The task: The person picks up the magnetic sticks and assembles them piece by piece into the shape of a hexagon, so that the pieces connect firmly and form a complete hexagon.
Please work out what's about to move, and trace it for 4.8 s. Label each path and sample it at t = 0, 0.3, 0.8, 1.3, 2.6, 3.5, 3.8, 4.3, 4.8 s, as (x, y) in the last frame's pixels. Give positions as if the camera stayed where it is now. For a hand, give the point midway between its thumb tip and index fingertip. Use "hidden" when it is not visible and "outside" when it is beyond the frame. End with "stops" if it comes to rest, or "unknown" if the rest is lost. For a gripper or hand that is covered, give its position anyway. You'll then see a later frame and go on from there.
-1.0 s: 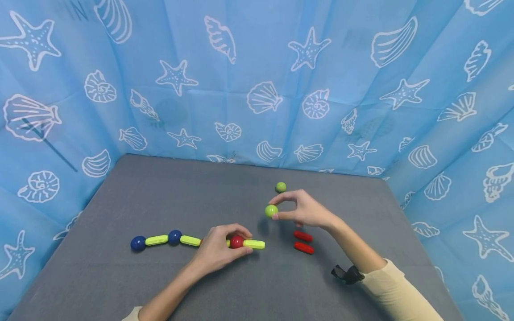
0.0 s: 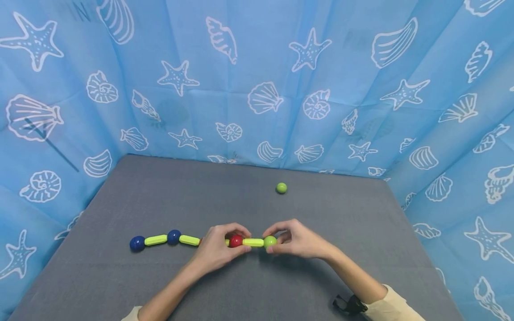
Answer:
chain of magnetic sticks and balls: (196, 241) (190, 239) (209, 241) (210, 241) (214, 236) (213, 239) (215, 238) (217, 239) (211, 242)
green magnetic ball: (270, 242) (271, 238) (274, 235) (276, 234) (278, 227) (276, 221) (275, 220) (275, 230) (272, 237)
left hand: (256, 242) (249, 235) (214, 227) (187, 239) (218, 236) (229, 229) (246, 221) (257, 229) (268, 234)
right hand: (271, 244) (272, 240) (276, 237) (277, 235) (279, 230) (278, 223) (276, 224) (275, 233) (275, 239)

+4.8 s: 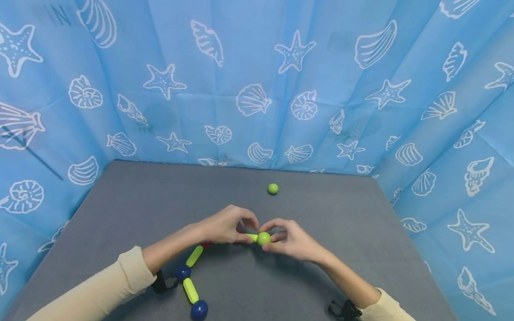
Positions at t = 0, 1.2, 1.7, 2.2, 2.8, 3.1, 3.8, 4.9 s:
chain of magnetic sticks and balls: (202, 246) (195, 255) (196, 255) (196, 255) (193, 258) (190, 263) (186, 263) (186, 264)
green magnetic ball: (263, 238) (263, 235) (263, 235) (263, 235) (262, 235) (259, 234) (254, 231) (253, 232)
red magnetic stick: hidden (294, 235) (293, 232) (282, 237) (276, 240) (272, 240) stops
left hand: (260, 235) (267, 236) (267, 236) (268, 237) (268, 237) (271, 236) (272, 238) (272, 240)
right hand: (267, 240) (301, 235) (301, 234) (290, 240) (284, 243) (281, 242) (278, 236) (278, 189)

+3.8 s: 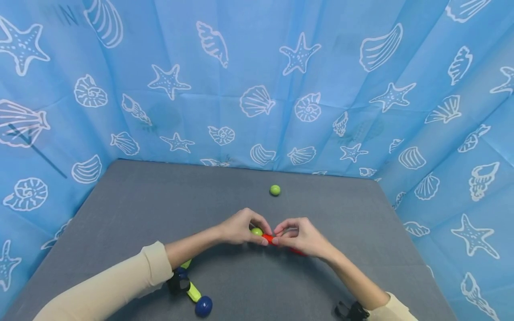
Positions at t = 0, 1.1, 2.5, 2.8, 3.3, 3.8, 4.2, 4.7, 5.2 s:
chain of magnetic sticks and balls: (188, 263) (187, 264) (186, 264) (186, 264) (185, 264) (194, 240) stops
green magnetic ball: (275, 190) (275, 190) (286, 242) (284, 245) (282, 250) (279, 250) stops
left hand: (274, 240) (274, 242) (273, 240) (273, 239) (272, 240) (279, 246) (279, 249) stops
right hand: (280, 238) (280, 191) (290, 244) (290, 246) (287, 250) stops

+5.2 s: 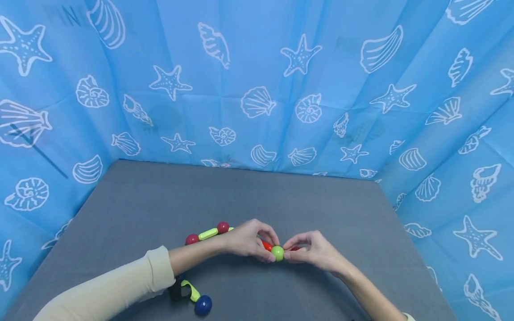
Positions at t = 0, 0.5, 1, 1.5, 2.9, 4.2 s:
green magnetic ball: (277, 253) (278, 252) (278, 252) (277, 252) (273, 257) (268, 246)
red magnetic stick: (267, 245) (267, 245) (267, 244) (267, 245) (261, 245) (256, 236)
red magnetic stick: (295, 249) (298, 251) (297, 247) (294, 253) (281, 271) (270, 267)
left hand: (281, 252) (282, 253) (282, 252) (282, 253) (247, 255) (219, 295)
right hand: (290, 253) (302, 250) (303, 250) (301, 255) (278, 263) (270, 249)

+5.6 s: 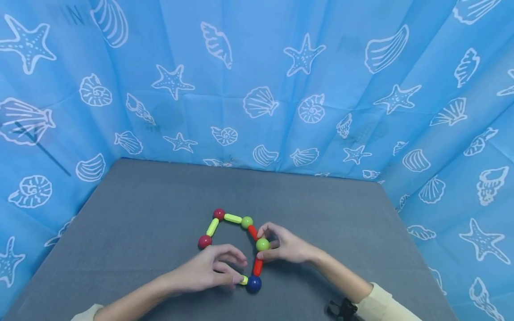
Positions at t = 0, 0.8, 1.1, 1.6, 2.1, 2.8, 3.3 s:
chain of magnetic sticks and balls: (205, 242) (211, 238) (211, 238) (214, 236) (215, 236) (212, 231) (210, 235)
green magnetic ball: (247, 222) (249, 217) (253, 213) (255, 211) stops
green magnetic ball: (263, 244) (263, 239) (269, 236) (273, 235) stops
red magnetic stick: (253, 233) (255, 228) (261, 225) (263, 223) (265, 220) (265, 223) (267, 225)
red magnetic stick: (258, 266) (259, 259) (263, 253) (266, 250) stops
left hand: (246, 267) (223, 220) (224, 219) (230, 217) (235, 220) (240, 253) (230, 233)
right hand: (263, 246) (261, 231) (267, 230) (267, 223) (271, 219) (259, 211) (262, 212)

